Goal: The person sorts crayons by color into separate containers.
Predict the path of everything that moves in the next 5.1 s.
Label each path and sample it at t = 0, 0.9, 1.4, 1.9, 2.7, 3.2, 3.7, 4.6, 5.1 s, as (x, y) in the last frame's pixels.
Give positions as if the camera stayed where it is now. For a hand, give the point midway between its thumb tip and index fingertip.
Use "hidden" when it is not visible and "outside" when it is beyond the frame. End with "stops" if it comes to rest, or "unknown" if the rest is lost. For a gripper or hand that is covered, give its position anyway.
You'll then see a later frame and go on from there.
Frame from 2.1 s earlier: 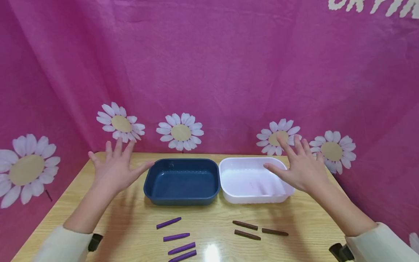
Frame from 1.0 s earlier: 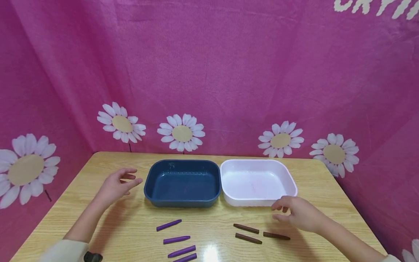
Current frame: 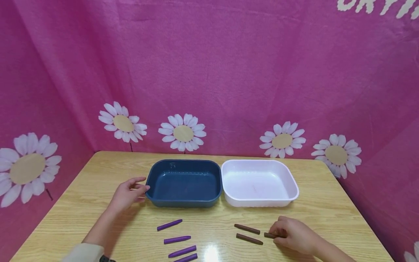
brown crayon: (275, 236) (272, 220) (262, 209) (248, 199) (212, 191) (198, 192) (191, 192) (185, 196) hidden
right hand: (270, 233) (268, 217) (259, 206) (245, 197) (214, 190) (200, 189) (194, 189) (189, 192) (188, 191)

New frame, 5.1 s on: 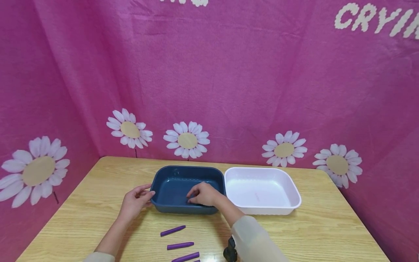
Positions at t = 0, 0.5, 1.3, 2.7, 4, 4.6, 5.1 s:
brown crayon: (249, 236) (249, 236) (249, 236) (249, 236) (251, 237) (249, 233) (241, 223)
right hand: (191, 197) (195, 193) (211, 193) (245, 214) (250, 233) (248, 229) (242, 220)

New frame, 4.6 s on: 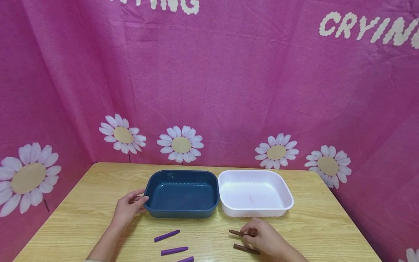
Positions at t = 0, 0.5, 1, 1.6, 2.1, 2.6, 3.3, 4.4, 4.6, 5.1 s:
brown crayon: (241, 234) (233, 224) (226, 217) (215, 208) (200, 204) (189, 203) (182, 204) (182, 207) stops
right hand: (242, 231) (236, 222) (229, 215) (218, 207) (204, 203) (193, 201) (187, 201) (191, 199) (194, 198) (207, 207)

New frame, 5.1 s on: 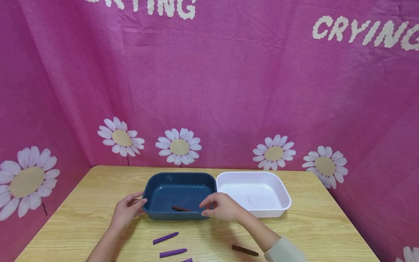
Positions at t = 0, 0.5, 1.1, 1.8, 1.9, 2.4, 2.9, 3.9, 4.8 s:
brown crayon: (245, 250) (245, 250) (245, 250) (243, 248) (241, 246) (229, 229) (217, 213) (203, 202) (190, 199)
right hand: (205, 208) (224, 224) (243, 238) (243, 246) (241, 244) (231, 226) (219, 212) (207, 200) (195, 197)

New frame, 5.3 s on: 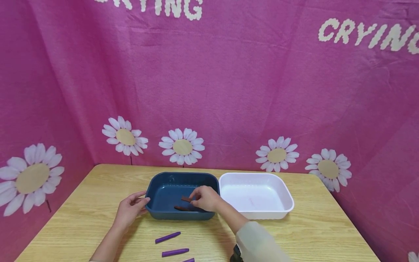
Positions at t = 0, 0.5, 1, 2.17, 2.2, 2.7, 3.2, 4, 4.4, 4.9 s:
right hand: (194, 198) (190, 200) (190, 199) (190, 198) (190, 198) (189, 194) (191, 191) (215, 185) (231, 183) (255, 180)

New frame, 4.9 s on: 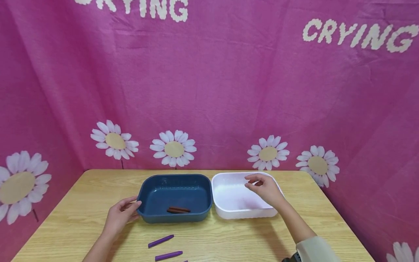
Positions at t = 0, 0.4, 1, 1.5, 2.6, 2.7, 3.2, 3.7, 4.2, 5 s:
purple crayon: (161, 241) (161, 241) (161, 241) (161, 241) (162, 240) (162, 240) (163, 235) (168, 229) (176, 220) (194, 207)
left hand: (145, 196) (145, 196) (141, 200) (148, 217) (164, 239) (164, 239) (164, 235) (171, 228) (178, 219) (194, 205)
right hand: (246, 179) (259, 179) (274, 181) (276, 187) stops

